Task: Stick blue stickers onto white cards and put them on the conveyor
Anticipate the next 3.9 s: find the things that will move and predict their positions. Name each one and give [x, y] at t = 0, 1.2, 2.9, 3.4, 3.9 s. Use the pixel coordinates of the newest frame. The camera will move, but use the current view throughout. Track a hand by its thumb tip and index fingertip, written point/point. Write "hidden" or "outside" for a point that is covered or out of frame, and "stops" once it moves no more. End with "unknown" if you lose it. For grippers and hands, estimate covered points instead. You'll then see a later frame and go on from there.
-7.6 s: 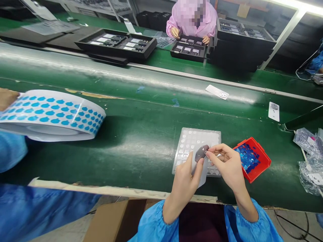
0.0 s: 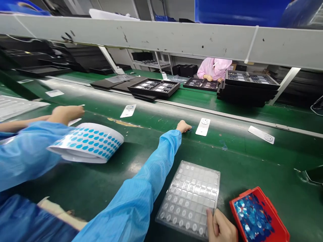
left hand: [193, 125]/[190, 125] [196, 126]/[195, 129] [205, 128]/[203, 130] [207, 129]/[206, 132] [210, 129]/[209, 132]

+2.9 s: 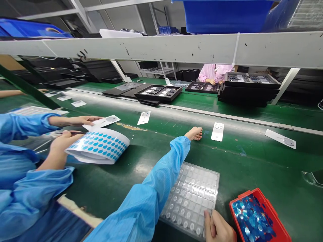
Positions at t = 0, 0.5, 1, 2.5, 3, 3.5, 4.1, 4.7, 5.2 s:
left hand: [205, 129]/[204, 132] [207, 130]/[207, 133] [210, 130]/[209, 133] [214, 138]/[215, 137] [217, 138]/[217, 139] [220, 136]/[218, 141] [214, 140]/[216, 141] [219, 148]/[225, 144] [219, 147]/[225, 144]

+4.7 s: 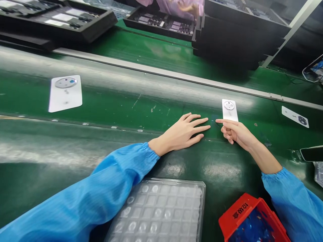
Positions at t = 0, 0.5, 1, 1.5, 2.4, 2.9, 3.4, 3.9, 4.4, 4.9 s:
right hand: [221, 124]/[216, 121] [223, 124]/[218, 122] [223, 121]/[226, 122] [228, 119]/[231, 122] [237, 120]/[239, 122] [239, 121]/[243, 123] [243, 121]/[246, 125] [247, 122]/[249, 125] [251, 122]/[252, 125] [254, 122]/[255, 122]

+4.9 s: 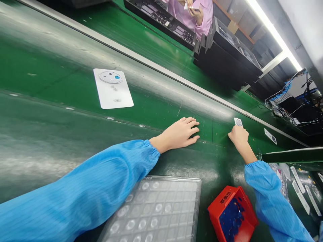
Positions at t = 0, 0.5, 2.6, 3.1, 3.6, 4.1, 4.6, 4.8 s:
white card with round gray camera module: [239, 124] [242, 129] [281, 166] stops
white card with round gray camera module: [113, 88] [113, 88] outside outside outside outside outside outside
small blue sticker: [117, 77] [117, 77] [202, 238] outside outside outside outside hidden
left hand: [197, 136]/[197, 134] [198, 136]/[197, 133] outside/[200, 191] unknown
right hand: [233, 133]/[234, 133] [238, 137]/[239, 138] outside outside outside outside outside [243, 223]/[237, 213]

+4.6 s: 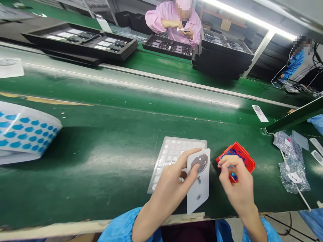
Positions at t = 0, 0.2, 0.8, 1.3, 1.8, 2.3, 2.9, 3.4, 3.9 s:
white card with round gray camera module: [198, 181] [177, 181] [168, 196] [175, 201] [182, 202] [186, 200] [188, 193] stops
left hand: [197, 164]/[199, 152] [177, 159]/[175, 152] [171, 171]/[171, 166] [180, 176]/[183, 170] [185, 178]/[188, 171] [188, 177]/[191, 170] [188, 174]/[191, 168] stops
right hand: [225, 166]/[224, 171] [238, 161]/[235, 158] [226, 175]/[222, 167] [197, 192]/[196, 196] [201, 181]/[200, 181] [203, 180]/[204, 179] [197, 177]/[197, 178] stops

